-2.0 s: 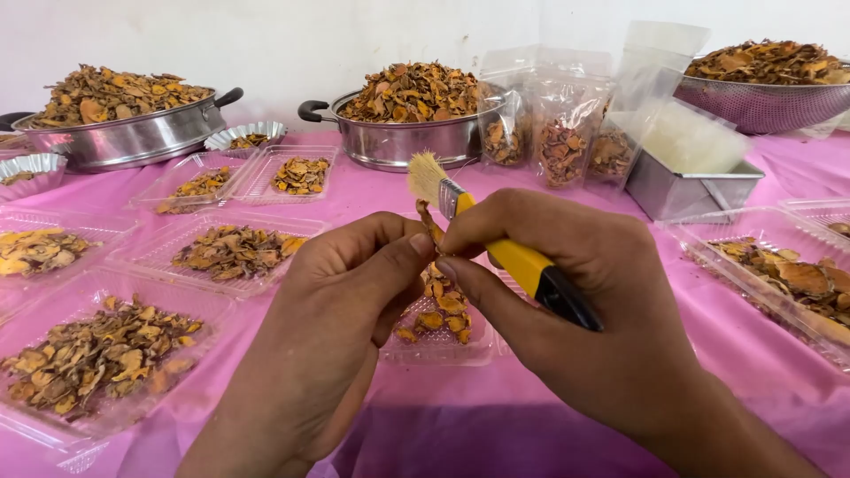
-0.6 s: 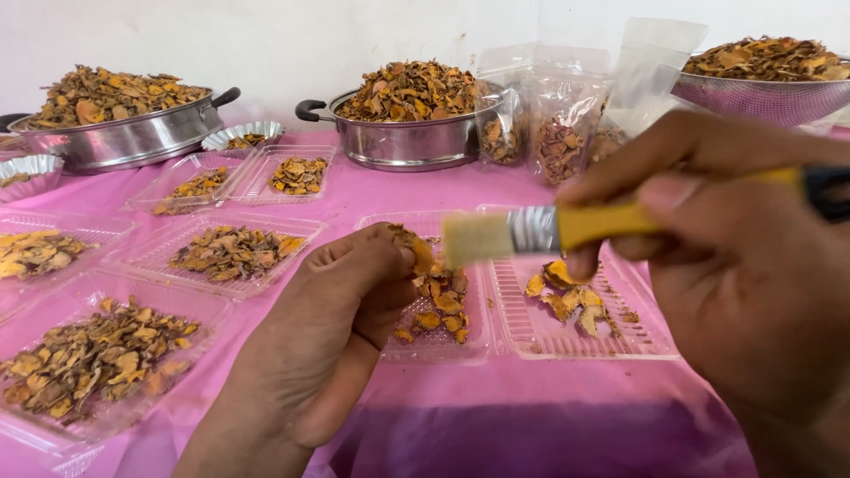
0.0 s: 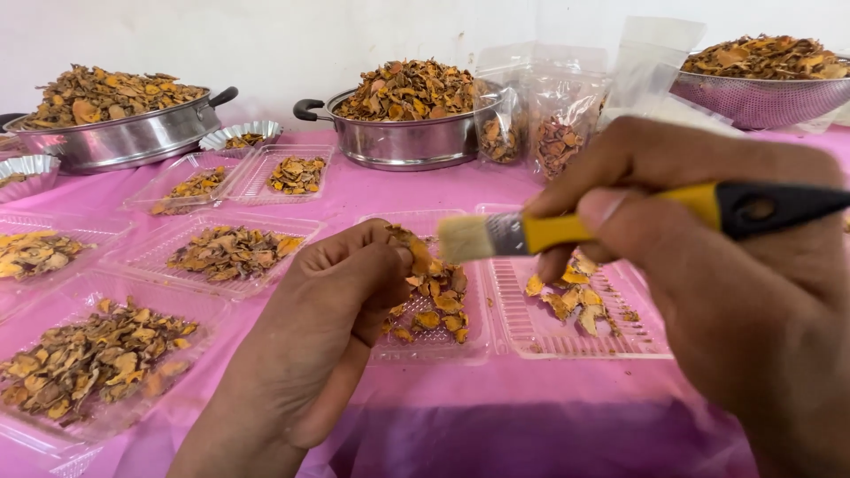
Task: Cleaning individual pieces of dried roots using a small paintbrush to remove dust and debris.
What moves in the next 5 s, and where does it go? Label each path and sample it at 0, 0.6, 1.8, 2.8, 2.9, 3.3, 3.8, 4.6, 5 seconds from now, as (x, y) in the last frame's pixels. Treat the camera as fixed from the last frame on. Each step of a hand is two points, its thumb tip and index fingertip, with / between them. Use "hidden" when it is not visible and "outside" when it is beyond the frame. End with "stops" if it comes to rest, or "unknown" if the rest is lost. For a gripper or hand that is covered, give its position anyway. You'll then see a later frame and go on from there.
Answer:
yellow-handled paintbrush: (631, 219) (617, 246) (518, 203) (550, 171) (621, 128) (667, 145) (624, 192) (546, 221) (598, 199)
curled dried root slice: (410, 248) (396, 236) (444, 235) (459, 246) (444, 243) (421, 223) (396, 226) (426, 219) (538, 177)
left hand: (407, 260)/(368, 287) (394, 249)/(368, 275) (400, 243)/(411, 251) (447, 278)/(448, 286) (431, 275)/(442, 276) (408, 250)/(414, 272) (390, 236)/(393, 248) (418, 243)/(425, 219) (418, 238)/(428, 228)
right hand: (607, 160)/(575, 169) (635, 190)/(586, 198) (463, 215)/(462, 215) (493, 173)/(482, 202) (592, 89)/(566, 136) (657, 99)/(610, 150) (668, 115)/(609, 166) (512, 201)/(476, 236) (535, 186)/(545, 230)

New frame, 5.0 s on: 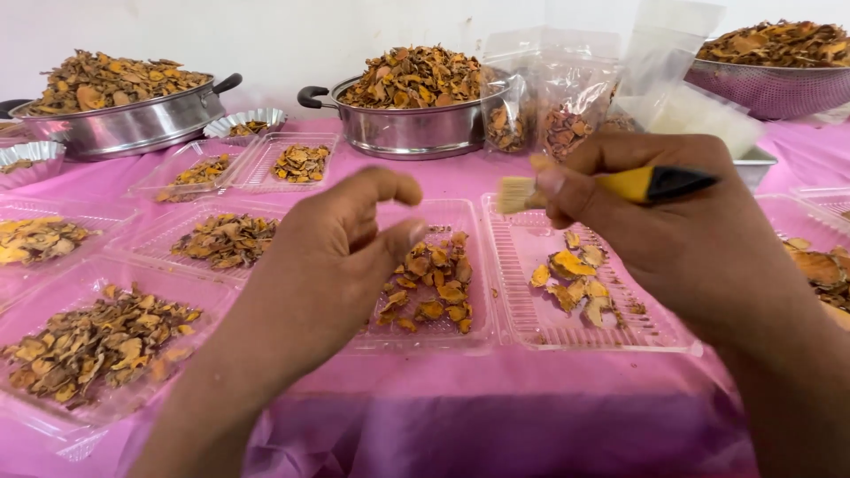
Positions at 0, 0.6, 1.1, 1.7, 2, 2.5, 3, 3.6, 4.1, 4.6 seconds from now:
yellow-handled paintbrush: (604, 187) (558, 216) (528, 227) (515, 243) (489, 226) (491, 235) (564, 245) (464, 227) (489, 227) (555, 192)
small orange dried root slice: hidden hidden (452, 242) (435, 262) (417, 256) (412, 252) (378, 223) (388, 229) (407, 233) (387, 229)
left hand: (418, 227)/(428, 217) (444, 299)/(445, 295) (456, 248)/(458, 274) (427, 260)/(452, 276) (409, 264)/(429, 287) (420, 260)/(388, 294) (394, 227)/(376, 262) (384, 246)/(371, 279) (397, 248)/(423, 250) (385, 247)/(382, 267)
right hand: (539, 173)/(549, 219) (515, 208)/(517, 242) (481, 230)/(481, 252) (438, 253)/(446, 273) (417, 246)/(433, 268) (411, 252)/(431, 278) (450, 208)/(434, 192) (404, 252)/(387, 211) (407, 229)/(421, 223) (522, 174)/(499, 143)

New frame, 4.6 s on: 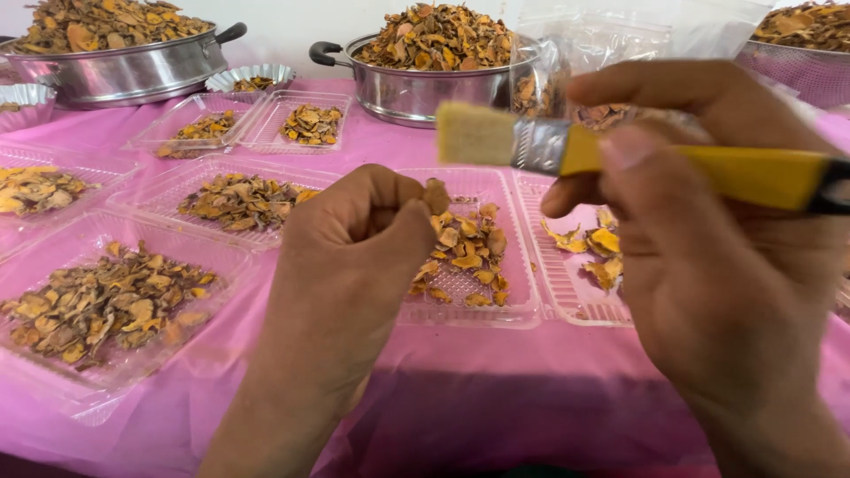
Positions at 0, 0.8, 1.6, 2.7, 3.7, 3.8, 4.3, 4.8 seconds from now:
yellow-handled paintbrush: (651, 162) (579, 215) (708, 161) (610, 178) (581, 193) (571, 195) (693, 189) (660, 217)
small orange dried root slice: (436, 197) (493, 207) hidden hidden hidden hidden hidden hidden
long dried root slice: hidden hidden hidden (473, 170) (498, 242) (489, 237) (449, 193) (436, 183)
left hand: (431, 216)/(429, 238) (498, 234)/(489, 248) (391, 231)/(389, 247) (468, 161)/(464, 218) (490, 236)/(489, 271) (495, 230)/(469, 267) (454, 203)/(417, 240) (438, 208)/(415, 231)
right hand: (618, 139)/(584, 104) (499, 215)/(493, 202) (643, 163)/(635, 181) (540, 170)/(536, 211) (478, 207)/(509, 241) (481, 200)/(494, 233) (628, 130)/(595, 125) (600, 149)/(558, 156)

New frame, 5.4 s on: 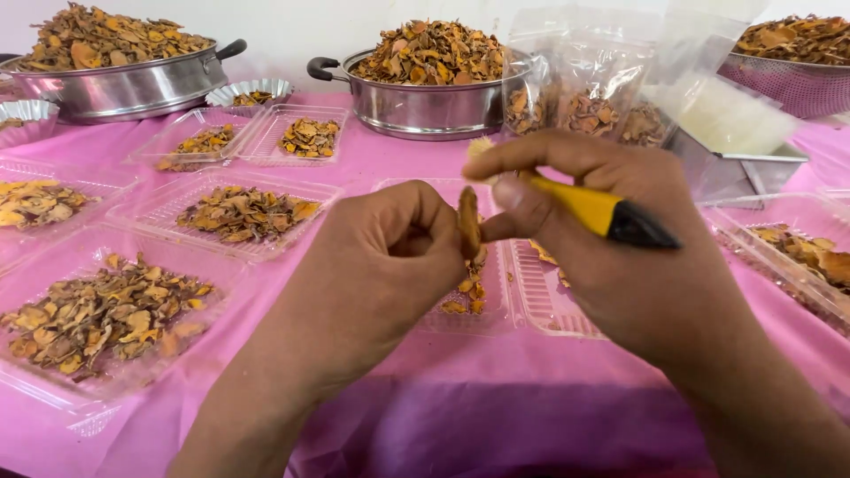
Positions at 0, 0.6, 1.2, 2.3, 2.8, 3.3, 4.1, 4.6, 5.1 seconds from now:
yellow-handled paintbrush: (568, 199) (608, 211) (734, 166) (781, 275) (756, 258) (723, 236) (801, 161) (744, 231) (782, 221)
long dried root slice: (469, 222) (484, 210) (467, 221) (497, 245) (481, 234) (453, 187) (641, 323) stops
left hand: (466, 241)/(444, 269) (474, 221)/(491, 230) (462, 221)/(451, 265) (492, 258)/(497, 288) (481, 237)/(466, 276) (447, 197)/(453, 232) (489, 190)/(500, 184) (408, 258)/(408, 271) (456, 195)/(446, 228)
right hand: (498, 187)/(475, 187) (502, 230)/(504, 203) (690, 163)/(659, 194) (826, 265)/(769, 237) unknown

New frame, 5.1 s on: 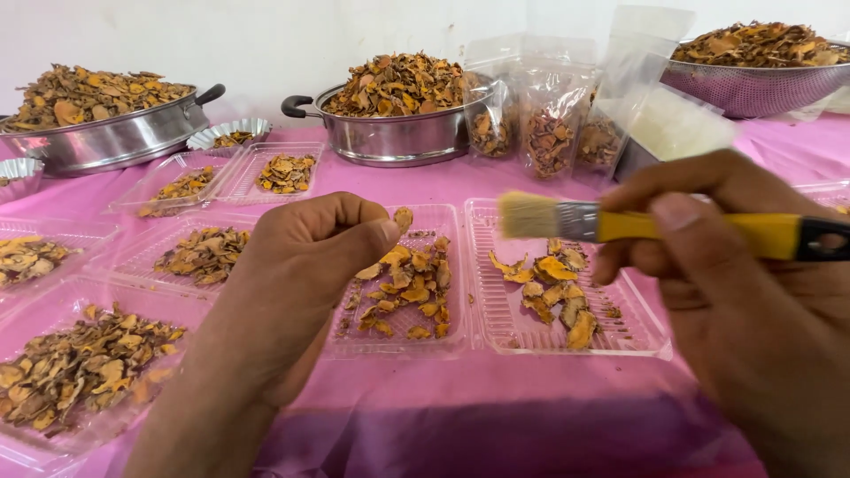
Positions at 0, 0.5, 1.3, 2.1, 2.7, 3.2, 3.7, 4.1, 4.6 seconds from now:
yellow-handled paintbrush: (677, 228) (592, 211) (489, 220) (581, 216) (563, 272) (530, 223) (632, 178) (679, 206) (641, 217)
small oval dried root slice: (401, 220) (377, 201) (418, 238) (381, 237) (379, 231) (395, 236) (546, 197) hidden hidden
left hand: (396, 223)/(388, 255) (368, 208)/(360, 214) (410, 247)/(421, 265) (368, 240)/(348, 281) (371, 235)/(380, 266) (382, 234)/(408, 257) (379, 240)/(379, 271) (364, 256)/(365, 255) (346, 277)/(348, 288)
right hand: (676, 203)/(620, 205) (521, 230)/(465, 243) (427, 238)/(410, 219) (522, 190)/(477, 186) (512, 228)/(444, 255) (479, 227)/(443, 218) (543, 213)/(544, 207) (630, 193)/(604, 203) (588, 214)/(568, 218)

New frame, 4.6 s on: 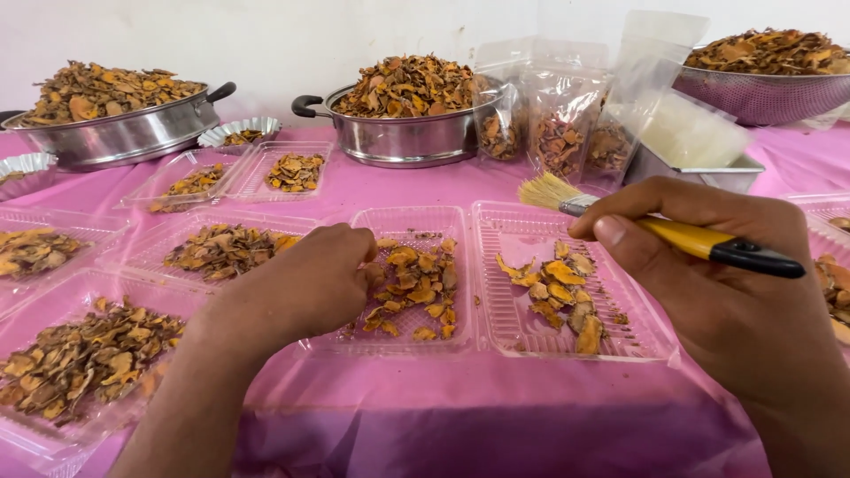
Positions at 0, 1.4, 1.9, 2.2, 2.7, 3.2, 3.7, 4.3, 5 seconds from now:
yellow-handled paintbrush: (657, 228) (576, 299) (552, 306) (550, 301) (595, 305) (629, 293) (662, 277) (657, 334) (659, 331)
round dried root slice: hidden (497, 288) (481, 304) (484, 309) (419, 273) (413, 237) (422, 241) (422, 244) (415, 245)
left hand: (353, 281)/(356, 292) (456, 285)/(464, 292) (440, 296)/(459, 299) (440, 307)/(455, 310) (398, 270)/(405, 298) (399, 248)/(365, 304) (419, 258)/(375, 315) (407, 257)/(362, 316) (397, 256)/(358, 318)
right hand: (602, 224)/(582, 228) (509, 314)/(524, 273) (524, 321)/(513, 312) (525, 316)/(515, 315) (533, 293)/(549, 273) (600, 285)/(545, 283) (609, 311)/(540, 289) (609, 324)/(540, 297) (585, 316)/(524, 292)

